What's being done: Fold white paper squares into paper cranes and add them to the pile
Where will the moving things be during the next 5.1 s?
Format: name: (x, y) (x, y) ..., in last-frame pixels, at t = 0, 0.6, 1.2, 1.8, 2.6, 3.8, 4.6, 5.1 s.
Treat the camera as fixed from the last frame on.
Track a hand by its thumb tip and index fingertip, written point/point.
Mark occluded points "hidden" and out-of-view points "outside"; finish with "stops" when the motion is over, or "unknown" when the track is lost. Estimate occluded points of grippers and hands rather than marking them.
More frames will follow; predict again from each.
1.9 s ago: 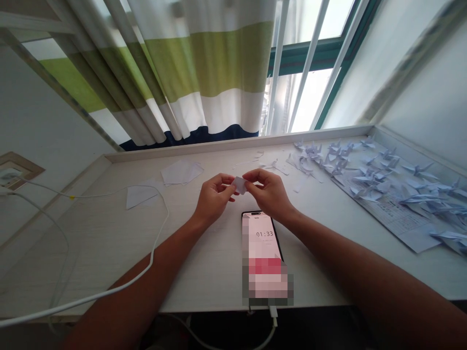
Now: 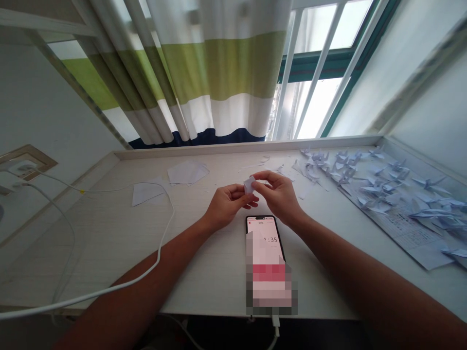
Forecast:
small folded white paper: (249, 185) (245, 185) (247, 184) (247, 185) (248, 189) (246, 194) (246, 197) (247, 189)
left hand: (258, 194)/(255, 194) (255, 191)/(254, 189) (252, 188)/(253, 191) (246, 187)/(246, 178) (247, 186)/(244, 176) (246, 187)/(245, 190) (250, 189)/(243, 192) (254, 192)/(249, 186)
right hand: (251, 183)/(251, 180) (248, 184)/(247, 184) (245, 187)/(246, 182) (249, 187)/(248, 180) (253, 185)/(246, 184) (247, 186)/(245, 190) (246, 188)/(244, 191) (251, 181)/(249, 189)

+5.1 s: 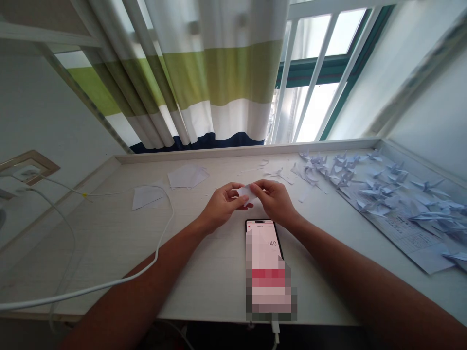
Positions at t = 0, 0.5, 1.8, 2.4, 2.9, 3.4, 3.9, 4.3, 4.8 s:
small folded white paper: (246, 193) (238, 188) (246, 189) (246, 196) (243, 195) (235, 192) (239, 198) stops
left hand: (253, 196)/(248, 190) (247, 190)/(243, 190) (249, 196)/(249, 180) (247, 191)/(245, 191) (239, 192)/(241, 193) (235, 191)/(235, 189) (235, 195)/(243, 194) (235, 200)/(239, 198) (236, 200)/(239, 200)
right hand: (249, 185)/(248, 192) (245, 202)/(237, 202) (252, 184)/(254, 189) (248, 189)/(245, 191) (248, 193)/(245, 190) (247, 200)/(237, 201) (252, 203)/(242, 205) (253, 201)/(241, 204) (248, 200)/(243, 201)

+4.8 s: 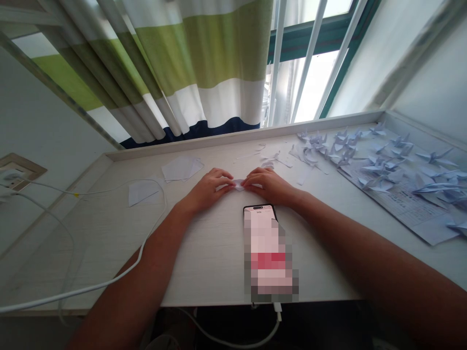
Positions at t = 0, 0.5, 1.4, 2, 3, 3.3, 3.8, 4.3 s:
left hand: (233, 187)/(237, 187) (231, 186)/(230, 189) (228, 190)/(229, 192) (228, 188)/(230, 187) (238, 189)/(233, 181) (241, 187)/(234, 182) (240, 188)/(234, 178) (238, 182)/(233, 172)
right hand: (246, 186)/(241, 188) (245, 187)/(241, 191) (245, 187)/(241, 191) (248, 187)/(238, 182) (244, 188)/(242, 188) (244, 189)/(242, 188) (245, 188)/(242, 188) (241, 182)/(240, 176)

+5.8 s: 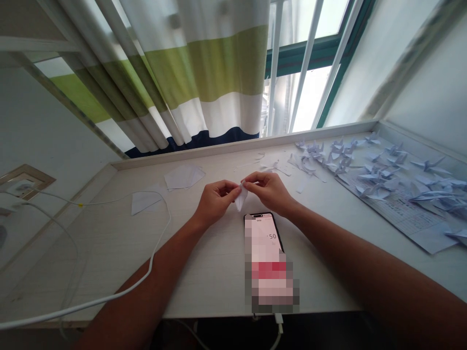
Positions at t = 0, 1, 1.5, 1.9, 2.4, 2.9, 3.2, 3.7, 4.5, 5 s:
small folded white paper: (241, 196) (241, 191) (241, 188) (243, 190) (244, 191) (244, 186) (236, 180) (240, 184) (235, 183) (239, 189)
left hand: (244, 189)/(241, 190) (245, 189)/(240, 190) (247, 192)/(243, 190) (251, 196)/(247, 192) (251, 198)/(249, 193) (246, 190)/(245, 193) (233, 183)/(237, 180) (243, 186)/(241, 185) (242, 181)/(235, 187) (242, 185)/(238, 181)
right hand: (242, 184)/(240, 185) (245, 181)/(242, 182) (239, 192)/(244, 190) (241, 181)/(246, 190) (244, 180)/(244, 190) (251, 166)/(246, 177) (240, 175)/(239, 176) (241, 181)/(243, 175) (233, 187)/(243, 187) (239, 184)/(237, 181)

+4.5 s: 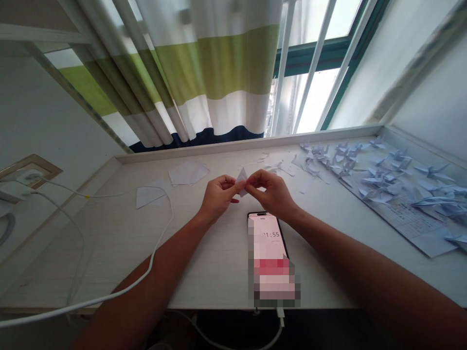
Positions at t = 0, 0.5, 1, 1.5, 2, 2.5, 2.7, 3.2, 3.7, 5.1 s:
left hand: (248, 179)/(240, 185) (249, 183)/(243, 179) (247, 181)/(242, 181) (250, 182)/(241, 174) (248, 181)/(244, 180) (244, 183)/(241, 182) (242, 183)/(241, 183) (242, 181)/(248, 180) (244, 183)/(246, 177) (246, 185)/(249, 186)
right hand: (239, 185)/(249, 185) (245, 182)/(243, 179) (243, 184)/(251, 182) (244, 181)/(255, 180) (246, 183)/(245, 182) (246, 195)/(238, 192) (249, 193)/(236, 194) (250, 189)/(238, 189) (248, 185)/(244, 184) (249, 185)/(244, 186)

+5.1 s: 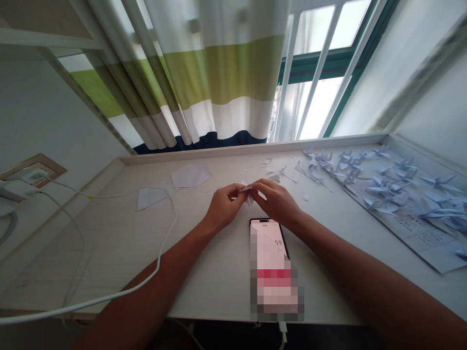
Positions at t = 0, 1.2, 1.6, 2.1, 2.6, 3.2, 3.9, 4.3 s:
left hand: (249, 191)/(252, 191) (242, 199)/(241, 193) (232, 196)/(243, 189) (240, 200)/(242, 203) (245, 202)/(245, 205) (241, 199)/(244, 201) (243, 198)/(245, 202) (244, 200)/(241, 201)
right hand: (251, 190)/(247, 191) (243, 211)/(240, 205) (243, 213)/(240, 204) (245, 209)/(243, 206) (252, 202)/(251, 205) (254, 199)/(252, 203) stops

